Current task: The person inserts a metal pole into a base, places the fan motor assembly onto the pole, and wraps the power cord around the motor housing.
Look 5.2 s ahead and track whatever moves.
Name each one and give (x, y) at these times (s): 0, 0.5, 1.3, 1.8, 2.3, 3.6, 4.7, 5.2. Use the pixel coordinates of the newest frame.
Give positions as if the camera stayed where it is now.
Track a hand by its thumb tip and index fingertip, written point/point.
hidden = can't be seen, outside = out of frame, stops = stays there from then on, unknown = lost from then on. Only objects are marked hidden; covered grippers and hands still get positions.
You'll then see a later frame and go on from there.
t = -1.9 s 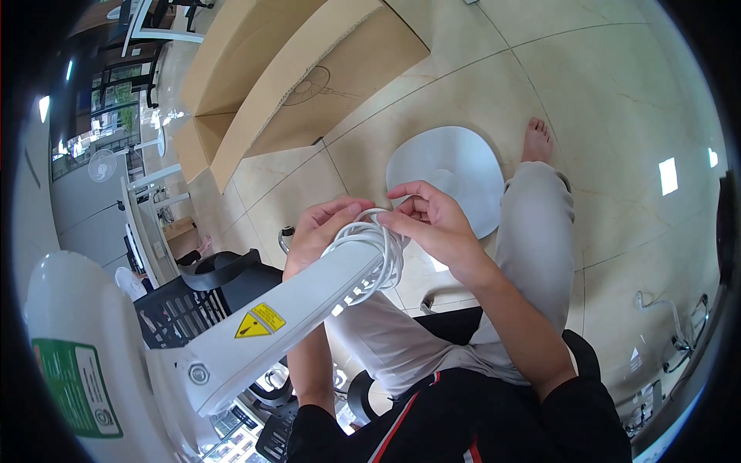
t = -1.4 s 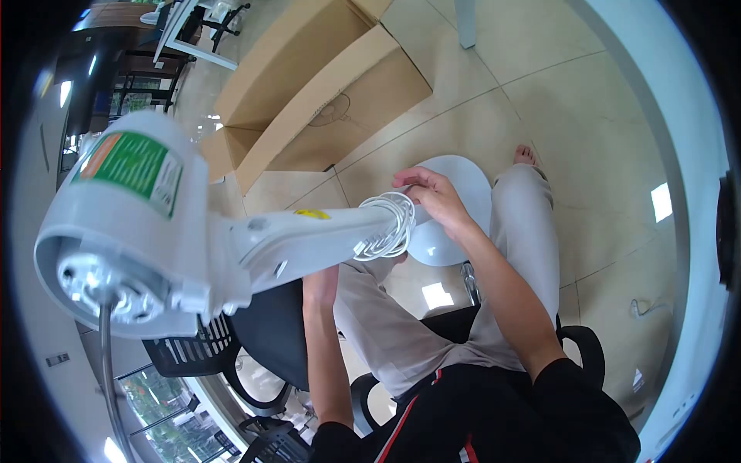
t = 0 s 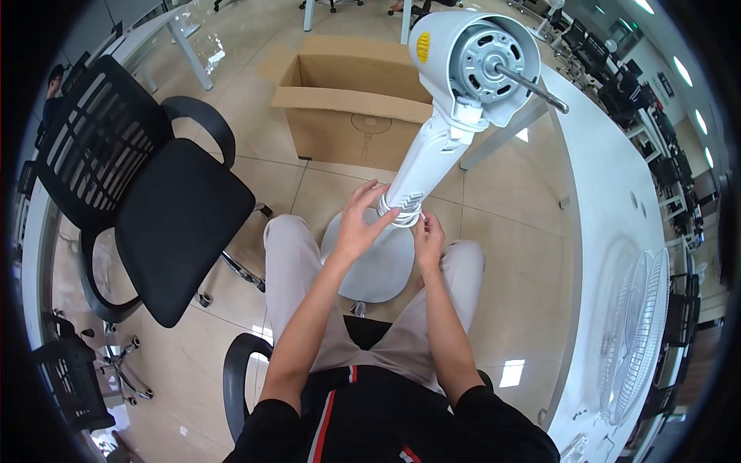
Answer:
left hand: (397, 214)/(385, 185) (401, 237)/(373, 191) (410, 227)/(387, 188) (418, 221)/(398, 184) (408, 232)/(387, 184) (400, 219)/(390, 189) (408, 227)/(390, 185) (411, 231)/(389, 182)
right hand: (419, 216)/(421, 213) (410, 222)/(413, 217) (417, 219)/(422, 207) (417, 219)/(420, 208) (419, 216)/(423, 200) (423, 211)/(421, 195) (423, 211)/(417, 199) (413, 220)/(414, 199)

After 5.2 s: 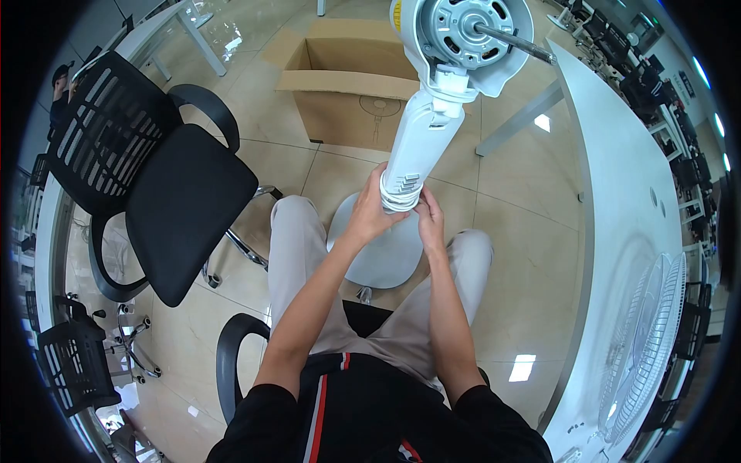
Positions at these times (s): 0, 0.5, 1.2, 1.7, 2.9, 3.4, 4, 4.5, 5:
white pedestal fan with exposed motor: (423, 139) (423, 138) (425, 137) (425, 134) (430, 152) (427, 145) (437, 140) (439, 143) (436, 147)
coiled white power cord: (398, 199) (397, 198) (396, 196) (414, 201) (392, 198) (402, 204) stops
left hand: (409, 216)/(387, 164) (410, 212)/(387, 165) (412, 212)/(391, 167) (441, 170)/(405, 130) (399, 206)/(381, 171) (423, 91)/(427, 79) (438, 87)/(449, 93) (433, 98)/(447, 93) (435, 107)/(447, 96)
right hand: (415, 204)/(418, 183) (418, 193)/(420, 179) (416, 203)/(419, 189) (395, 234)/(409, 219) (370, 277)/(376, 268) (496, 158)/(492, 144) (465, 92)/(450, 95) (472, 103)/(442, 116) (462, 111)/(447, 104)

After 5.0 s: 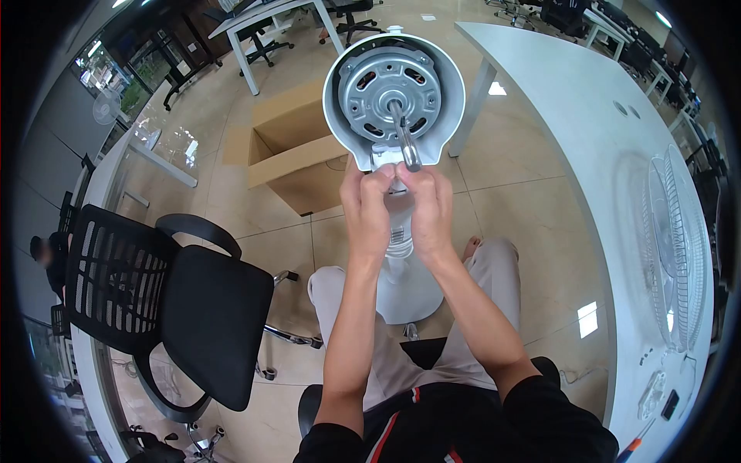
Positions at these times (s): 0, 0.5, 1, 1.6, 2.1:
left hand: (382, 171)/(388, 153) (387, 178)/(386, 158) (388, 186)/(380, 156) (425, 207)/(372, 171) (425, 198)/(377, 175)
right hand: (405, 167)/(391, 162) (404, 179)/(390, 158) (407, 188)/(390, 172) (404, 185)/(396, 157) (390, 196)/(395, 162)

